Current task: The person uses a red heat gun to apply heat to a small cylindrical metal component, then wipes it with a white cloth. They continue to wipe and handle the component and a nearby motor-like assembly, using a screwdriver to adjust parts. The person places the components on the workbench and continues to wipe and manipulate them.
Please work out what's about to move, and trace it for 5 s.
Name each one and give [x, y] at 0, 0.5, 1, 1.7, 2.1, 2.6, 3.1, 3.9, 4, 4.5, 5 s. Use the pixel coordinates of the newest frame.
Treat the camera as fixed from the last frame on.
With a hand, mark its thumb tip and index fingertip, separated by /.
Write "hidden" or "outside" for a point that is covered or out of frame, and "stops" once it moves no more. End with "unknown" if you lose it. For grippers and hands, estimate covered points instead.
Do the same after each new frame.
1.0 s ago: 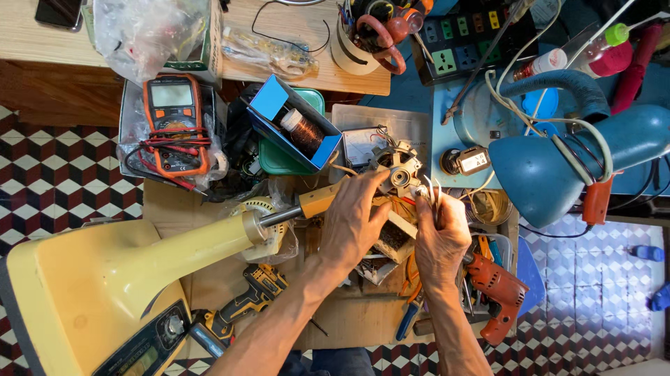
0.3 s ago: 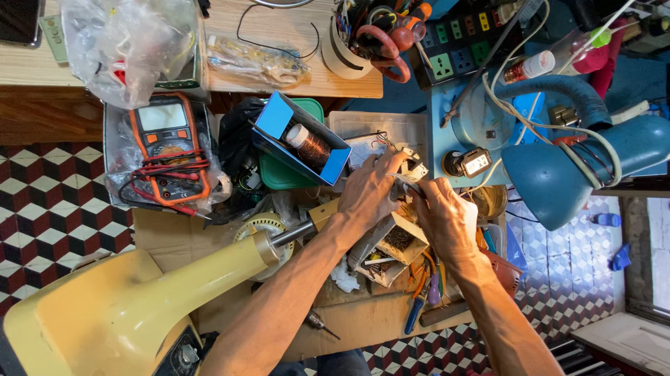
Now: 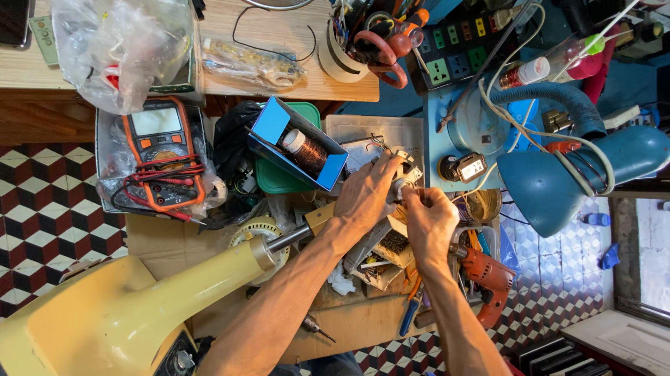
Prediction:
metal tweezers: [417, 192] [414, 202] [431, 210] [454, 219] [446, 254] [395, 306] [434, 330] [412, 328] [413, 328] [411, 328] [404, 325]
small metal retainer plate: [402, 187] [403, 193] [400, 190] [416, 204] [418, 247] [314, 308] [317, 262] [319, 256] [318, 253] [320, 246] [343, 230]
left hand: [393, 206]/[397, 156] [396, 212]/[400, 158] [393, 213]/[399, 160] [398, 213]/[401, 154] [404, 258]/[404, 236] [319, 306]/[316, 302] [324, 254]/[316, 247] [321, 261]/[308, 245] [321, 259]/[308, 245] [324, 246]/[313, 238] [344, 240]/[329, 227]
right hand: [408, 191]/[409, 195] [416, 210]/[419, 188] [419, 211]/[412, 193] [429, 215]/[423, 221] [431, 263]/[424, 269] [388, 323]/[380, 321] [422, 340]/[414, 336] [402, 338]/[395, 334] [404, 338]/[396, 334] [401, 337]/[395, 334] [395, 334]/[389, 331]

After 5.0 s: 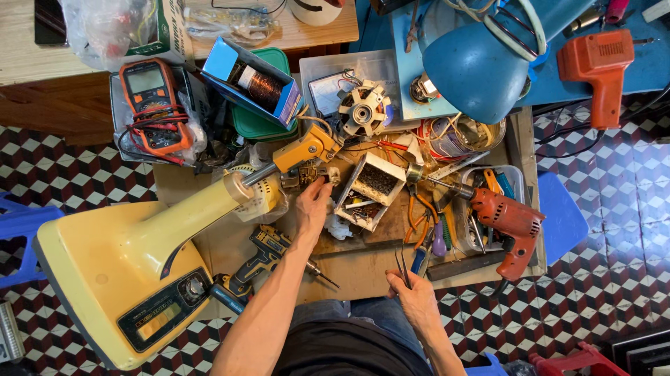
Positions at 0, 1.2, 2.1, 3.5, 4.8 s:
metal tweezers: [403, 269] [442, 157] [499, 223] [557, 267] [533, 244]
folded white tissue: [409, 146] [415, 142] [415, 220] [454, 180] [484, 131]
small white tissue scrap: hidden hidden hidden [512, 261] [481, 243]
left hand: [330, 183]/[321, 175] [316, 214]/[324, 209] [383, 208]/[389, 202] [423, 168]/[422, 166] [460, 242]/[461, 232]
right hand: [391, 277]/[388, 277] [432, 159]/[431, 162] [467, 222]/[444, 224] [530, 257]/[521, 255] [505, 239]/[494, 236]

